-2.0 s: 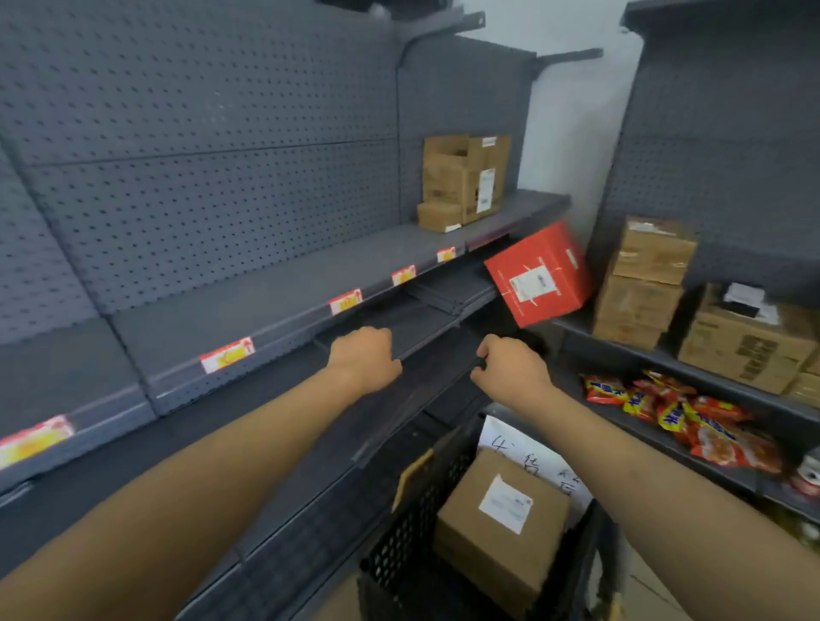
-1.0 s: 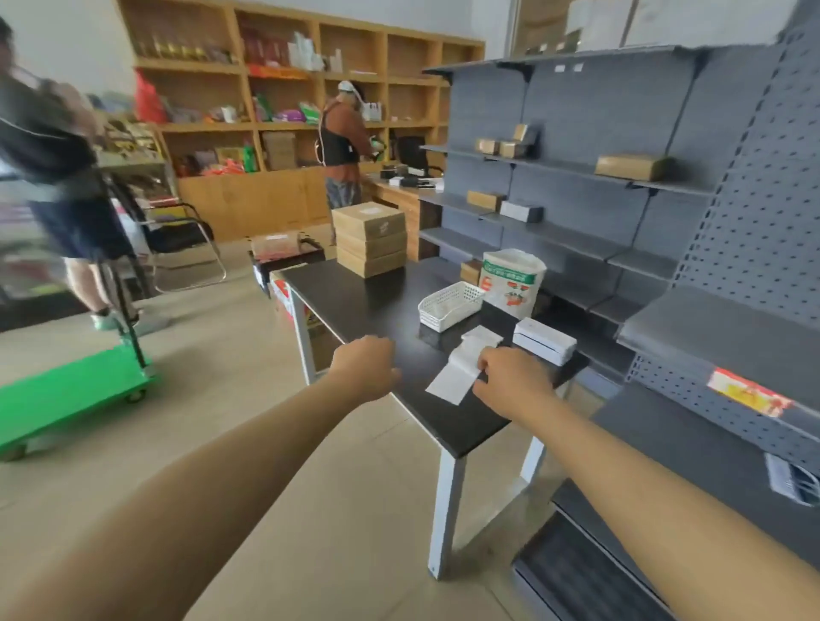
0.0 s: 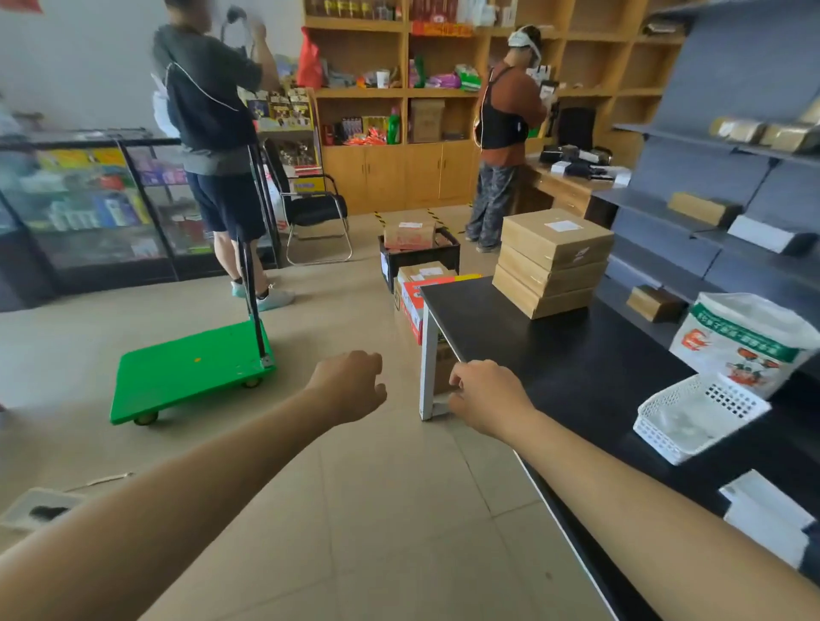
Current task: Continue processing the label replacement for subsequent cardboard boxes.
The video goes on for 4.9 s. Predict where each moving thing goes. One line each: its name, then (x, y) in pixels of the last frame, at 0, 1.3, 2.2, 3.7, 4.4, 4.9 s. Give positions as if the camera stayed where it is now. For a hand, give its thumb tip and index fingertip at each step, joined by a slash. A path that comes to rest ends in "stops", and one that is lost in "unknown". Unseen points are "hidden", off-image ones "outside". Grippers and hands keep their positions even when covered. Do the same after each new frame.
flat brown cardboard box: (557, 237) (557, 237) (553, 234) (613, 308) (585, 350) (586, 346)
narrow white shipping label: (562, 225) (562, 225) (563, 227) (627, 305) (597, 350) (595, 349)
left hand: (385, 377)/(378, 361) (504, 224)/(505, 225) (536, 217)/(533, 217) (588, 285)/(588, 279) (559, 328)/(561, 319) (575, 330)/(580, 317)
right hand: (452, 386)/(453, 377) (541, 240)/(539, 245) (578, 239)/(581, 246) (653, 330)/(648, 333) (613, 374)/(624, 385) (618, 347)/(623, 351)

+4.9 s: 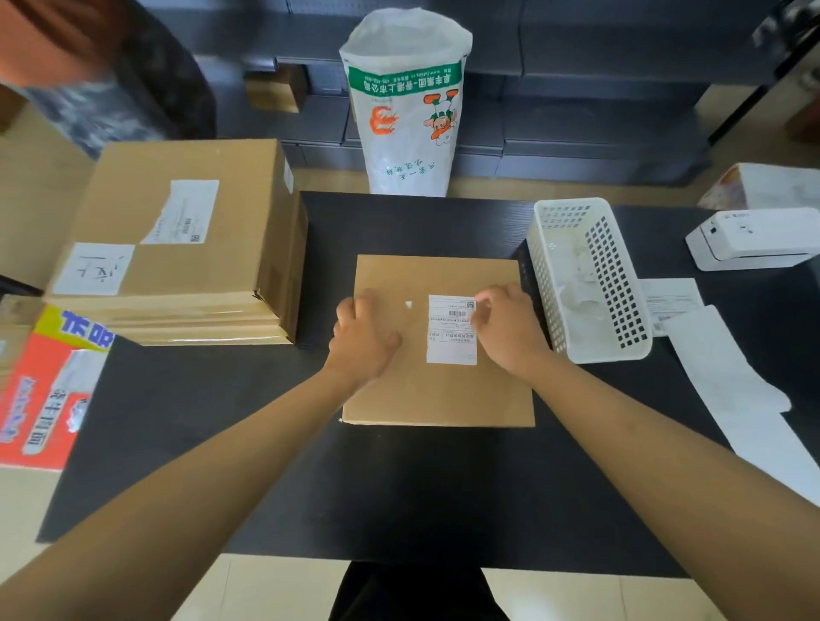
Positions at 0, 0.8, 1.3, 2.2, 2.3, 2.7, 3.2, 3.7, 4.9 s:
narrow white shipping label: (451, 330) (452, 331) (452, 333) (451, 332) (450, 331) (451, 339) (456, 343) (546, 271) (581, 317)
left hand: (398, 329)/(367, 292) (403, 330)/(374, 292) (402, 329)/(375, 291) (403, 333)/(368, 292) (404, 333)/(368, 292) (408, 333)/(371, 291) (407, 331)/(373, 291) (405, 332)/(373, 291) (411, 331)/(403, 298)
right hand: (477, 305)/(476, 296) (477, 292)/(477, 298) (476, 313)/(473, 299) (475, 307)/(464, 309) (474, 306)/(463, 311) (468, 309)/(462, 319) (476, 320)/(472, 330) (565, 264)/(562, 262) (585, 277)/(592, 290)

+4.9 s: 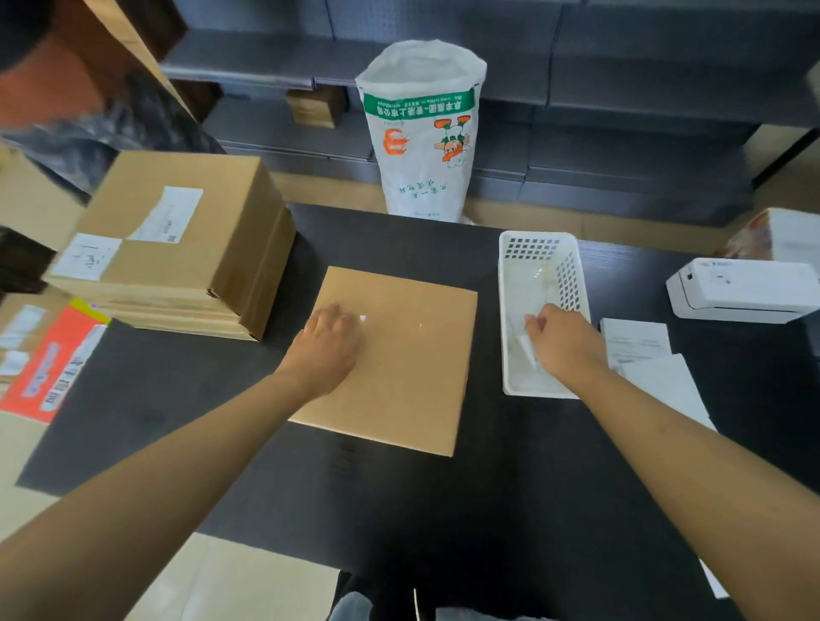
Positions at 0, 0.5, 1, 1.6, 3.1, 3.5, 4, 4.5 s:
long white label backing strip: (673, 391) (673, 391) (673, 391) (673, 391) (762, 503) (797, 551) (779, 552) (778, 556)
left hand: (350, 342)/(351, 310) (382, 314)/(388, 280) (544, 343)/(546, 313) (667, 397)/(656, 366) (667, 388)/(656, 361) (668, 429)/(663, 396) (703, 522)/(704, 482) (735, 538)/(725, 501)
right hand: (529, 309)/(540, 323) (515, 330)/(531, 319) (697, 386)/(710, 370) (804, 423)/(800, 413) (740, 390)/(747, 380) (792, 466)/(804, 459) (814, 615)/(803, 576) (788, 570)/(771, 510)

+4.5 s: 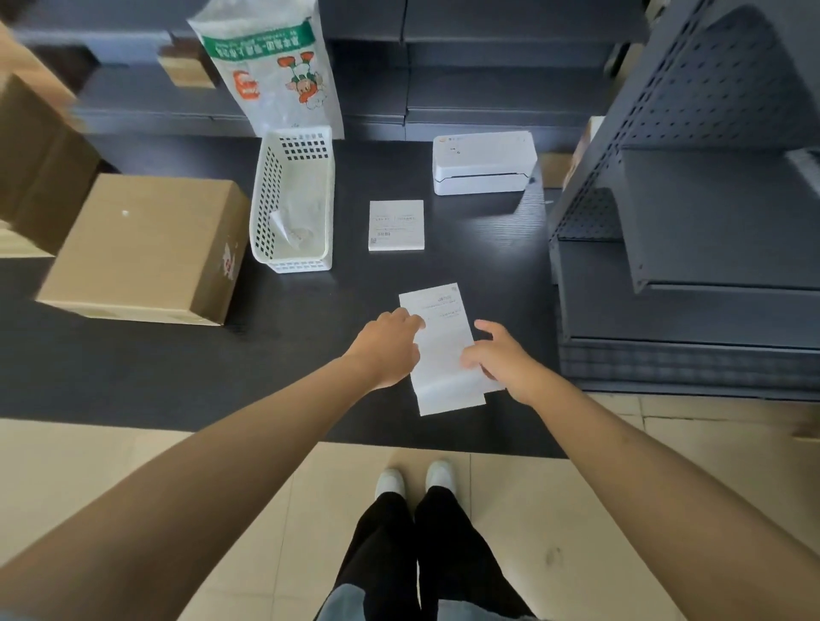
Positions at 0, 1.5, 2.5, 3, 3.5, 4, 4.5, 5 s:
square white shipping label: hidden (454, 334) (382, 261) (404, 226) (355, 244) (148, 238) (127, 227) (133, 229)
long white label backing strip: (446, 348) (460, 381) (472, 366) (470, 340) stops
left hand: (415, 341)/(421, 319) (447, 317)/(448, 322) (344, 232)/(346, 237) (373, 214)/(372, 223) (365, 269)/(356, 264) (85, 232)/(88, 231) (90, 218)/(86, 222) (92, 222)/(92, 225)
right hand: (459, 360)/(468, 326) (446, 330)/(445, 335) (496, 352)/(494, 346) (455, 271)/(457, 283) (381, 241)/(385, 235) (171, 234)/(182, 229) (146, 215)/(153, 213) (161, 222)/(163, 219)

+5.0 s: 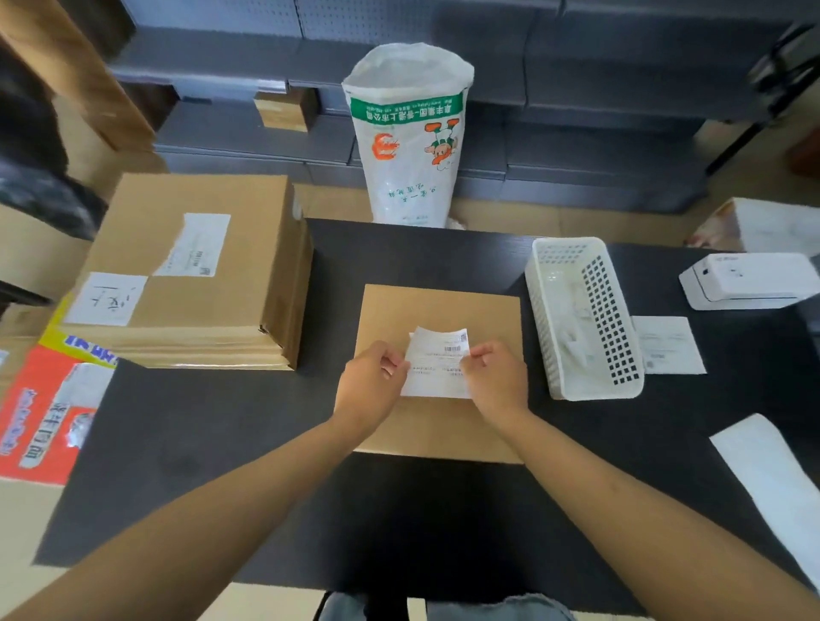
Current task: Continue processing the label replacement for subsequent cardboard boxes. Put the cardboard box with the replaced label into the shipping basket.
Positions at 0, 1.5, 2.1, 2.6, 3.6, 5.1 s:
flat brown cardboard box: (439, 371) (439, 371) (439, 369) (446, 317) (793, 337) outside
square white shipping label: (437, 362) (434, 363) (435, 362) (444, 302) outside hidden
left hand: (404, 359)/(401, 362) (407, 356)/(395, 310) (384, 345)/(360, 331) (383, 277)/(356, 266) (729, 203)/(658, 191) outside
right hand: (467, 355)/(468, 351) (476, 347)/(502, 319) (500, 350)/(518, 356) (524, 294)/(539, 303) outside unknown

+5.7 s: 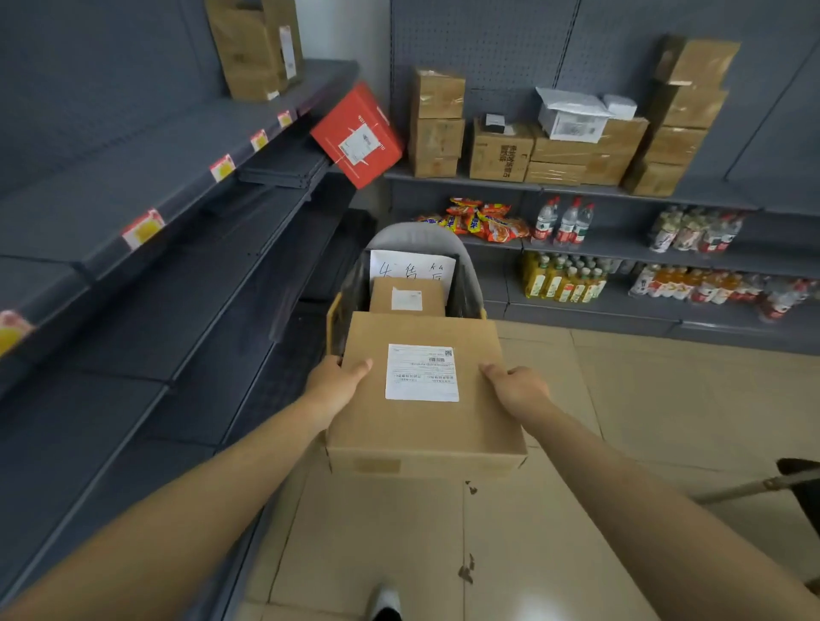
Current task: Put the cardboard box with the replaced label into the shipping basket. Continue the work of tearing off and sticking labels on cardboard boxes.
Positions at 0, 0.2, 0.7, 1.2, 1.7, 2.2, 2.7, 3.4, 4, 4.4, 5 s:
flat brown cardboard box: (424, 391) (422, 355) (413, 313) (415, 319) (412, 327) (413, 318) (410, 316) (410, 316) hidden hidden hidden
square white shipping label: (422, 373) (416, 326) (410, 280) (409, 286) (408, 296) (409, 287) (408, 287) (408, 287) hidden hidden hidden
left hand: (369, 355)/(360, 363) (372, 305)/(360, 315) (378, 256)/(369, 263) (382, 262)/(374, 270) (383, 273)/(376, 277) (383, 265)/(373, 265) (383, 214)/(383, 207) (294, 223)/(280, 233) unknown
right hand: (486, 360)/(497, 383) (471, 314)/(479, 336) (446, 268)/(455, 285) (440, 272)/(446, 286) (439, 282)/(449, 292) (442, 276)/(448, 282) (434, 212)/(432, 208) (340, 208)/(333, 205) unknown

